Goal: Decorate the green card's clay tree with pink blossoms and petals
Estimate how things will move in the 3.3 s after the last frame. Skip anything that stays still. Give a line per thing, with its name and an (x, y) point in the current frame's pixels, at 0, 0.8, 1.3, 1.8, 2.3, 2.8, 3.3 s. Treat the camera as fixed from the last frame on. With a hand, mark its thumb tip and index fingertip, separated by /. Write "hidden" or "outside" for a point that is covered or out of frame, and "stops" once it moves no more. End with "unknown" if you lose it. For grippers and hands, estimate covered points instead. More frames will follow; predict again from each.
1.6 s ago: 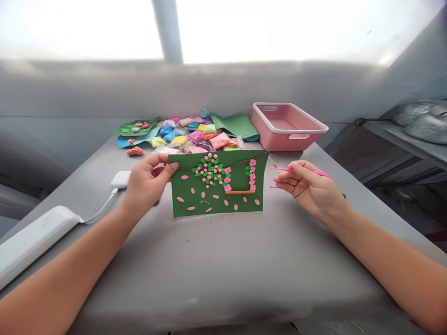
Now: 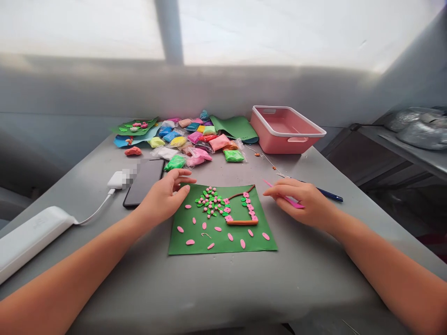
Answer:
long pink sculpting tool: (289, 200) (271, 204) stops
bag of yellow clay: (178, 141) (178, 141) (179, 140) (177, 130) (214, 172) (223, 191) (230, 209)
left hand: (194, 186)/(192, 175) (184, 167)/(181, 160) (177, 148)/(186, 140) (185, 133)/(183, 126) (233, 183)/(217, 175) (243, 209)/(219, 189) (239, 207)/(229, 212)
right hand: (275, 199)/(263, 199) (255, 177)/(247, 182) (261, 183)/(253, 188) (267, 177)/(256, 182) (241, 184)/(236, 175) (230, 200)/(230, 197) (234, 208)/(239, 215)

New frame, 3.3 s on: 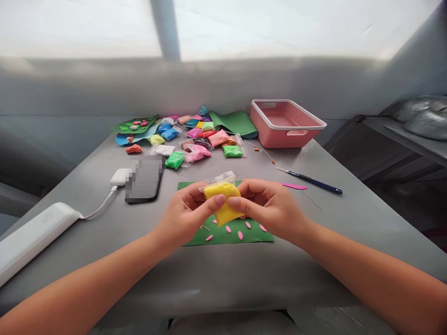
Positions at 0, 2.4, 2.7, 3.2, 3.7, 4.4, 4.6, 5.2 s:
bag of yellow clay: (224, 200) (197, 182) stops
folded green and blue paper sheets: (234, 124) (234, 124) (234, 124) (223, 114) (231, 84) (230, 82) (222, 95) (218, 120)
left hand: (232, 197)/(224, 204) (202, 174)/(206, 188) (203, 174)/(207, 187) (203, 174)/(204, 190) stops
right hand: (227, 199)/(235, 207) (238, 138)/(233, 127) (243, 141)/(235, 130) (235, 127)/(236, 122) (249, 85)/(251, 85) (252, 87)/(250, 81) (240, 106)/(237, 102) (233, 127)/(238, 126)

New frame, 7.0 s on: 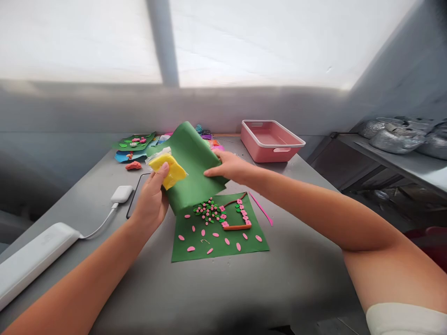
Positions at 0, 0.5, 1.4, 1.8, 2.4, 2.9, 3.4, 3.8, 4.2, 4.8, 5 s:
bag of yellow clay: (168, 169) (168, 172) (172, 173) (172, 175) (174, 177) (175, 178) (189, 180) (209, 201) (209, 191) (190, 175) (182, 170)
folded green and blue paper sheets: (191, 167) (231, 114) (222, 99) (224, 113) (226, 121) (231, 120) stops
left hand: (169, 162)/(174, 159) (169, 163)/(171, 162) (172, 164)/(176, 167) (173, 166)/(177, 169) (173, 170)/(179, 170) (175, 171)/(180, 172) (197, 178)/(197, 186) (213, 204)/(216, 211) (213, 197)/(211, 195) (192, 177)/(190, 183) (187, 174)/(184, 177)
right hand: (203, 171)/(203, 159) (237, 118)/(239, 108) (245, 90)/(240, 90) (237, 99)/(239, 105) (233, 116)/(237, 108) (233, 108)/(236, 100) (202, 135)/(203, 140) (213, 205)/(215, 209) (209, 190)/(218, 193) (194, 139)/(196, 136) (199, 137)/(201, 134)

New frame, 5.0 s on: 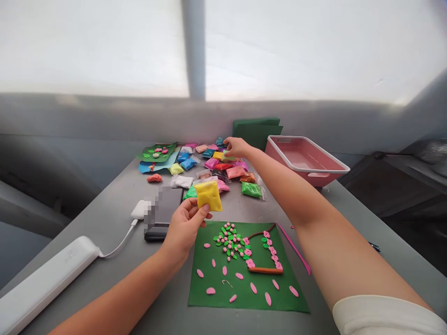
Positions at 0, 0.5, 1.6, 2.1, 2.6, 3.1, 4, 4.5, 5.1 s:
bag of yellow clay: (208, 195) (223, 207) (247, 264) (252, 277) (251, 244) (260, 248) (249, 269) (252, 271) (253, 268)
bag of pale green clay: (229, 155) (240, 155) stops
left hand: (214, 203)/(209, 202) (228, 218)/(224, 207) (236, 250)/(237, 266) (244, 262)/(241, 282) (248, 256)/(247, 256) (252, 266)/(247, 295) (250, 265)/(248, 258) (251, 267)/(248, 261) (252, 268)/(250, 254)
right hand: (222, 151)/(224, 147) (225, 159)/(223, 172) (262, 267)/(261, 276) (265, 275)/(261, 277) (272, 254)/(274, 269) (271, 273)/(275, 296) (260, 273)/(258, 271) (266, 270)/(264, 278) (264, 261)/(267, 272)

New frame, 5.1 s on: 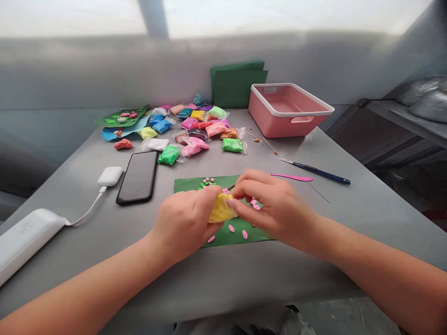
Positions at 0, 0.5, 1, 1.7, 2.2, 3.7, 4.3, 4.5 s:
bag of yellow clay: (221, 207) (211, 201) (212, 202) (209, 200) (209, 201) (222, 206) (225, 208) (222, 199)
left hand: (221, 208)/(218, 196) (212, 209)/(206, 191) (212, 211)/(206, 192) (214, 209)/(205, 187) (214, 210)/(206, 188) (219, 195)/(215, 199) (220, 202)/(221, 204) (211, 196)/(214, 196)
right hand: (231, 198)/(235, 208) (243, 173)/(231, 174) (237, 182)/(233, 188) (236, 205)/(223, 205) (240, 196)/(226, 199) (233, 194)/(231, 203) (233, 198)/(233, 207) (236, 192)/(233, 198)

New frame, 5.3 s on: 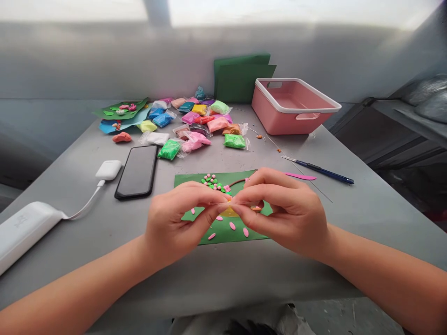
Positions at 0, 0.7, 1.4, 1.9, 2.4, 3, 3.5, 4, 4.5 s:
slim pink sculpting tool: (299, 176) (299, 176) (299, 176) (299, 176) (299, 176) (299, 176) (290, 173) (289, 155) (303, 211)
bag of yellow clay: (229, 207) (231, 215) (228, 193) (192, 149) (190, 152) (188, 156) stops
small piece of yellow clay: hidden hidden hidden hidden hidden hidden (224, 190) (223, 197) (225, 201)
left hand: (222, 206)/(231, 210) (222, 207)/(227, 211) (206, 181)/(205, 187) (190, 129)/(185, 130) (226, 149)/(223, 141) (240, 199)/(225, 185) (226, 184)/(222, 178) (226, 203)/(221, 187) (226, 203)/(225, 191)
right hand: (238, 201)/(235, 212) (236, 203)/(236, 212) (257, 167)/(259, 173) (295, 119)/(301, 121) (272, 145)/(271, 157) (238, 209)/(226, 196) (307, 177)/(302, 180) (282, 155)/(277, 164) (271, 203)/(257, 202)

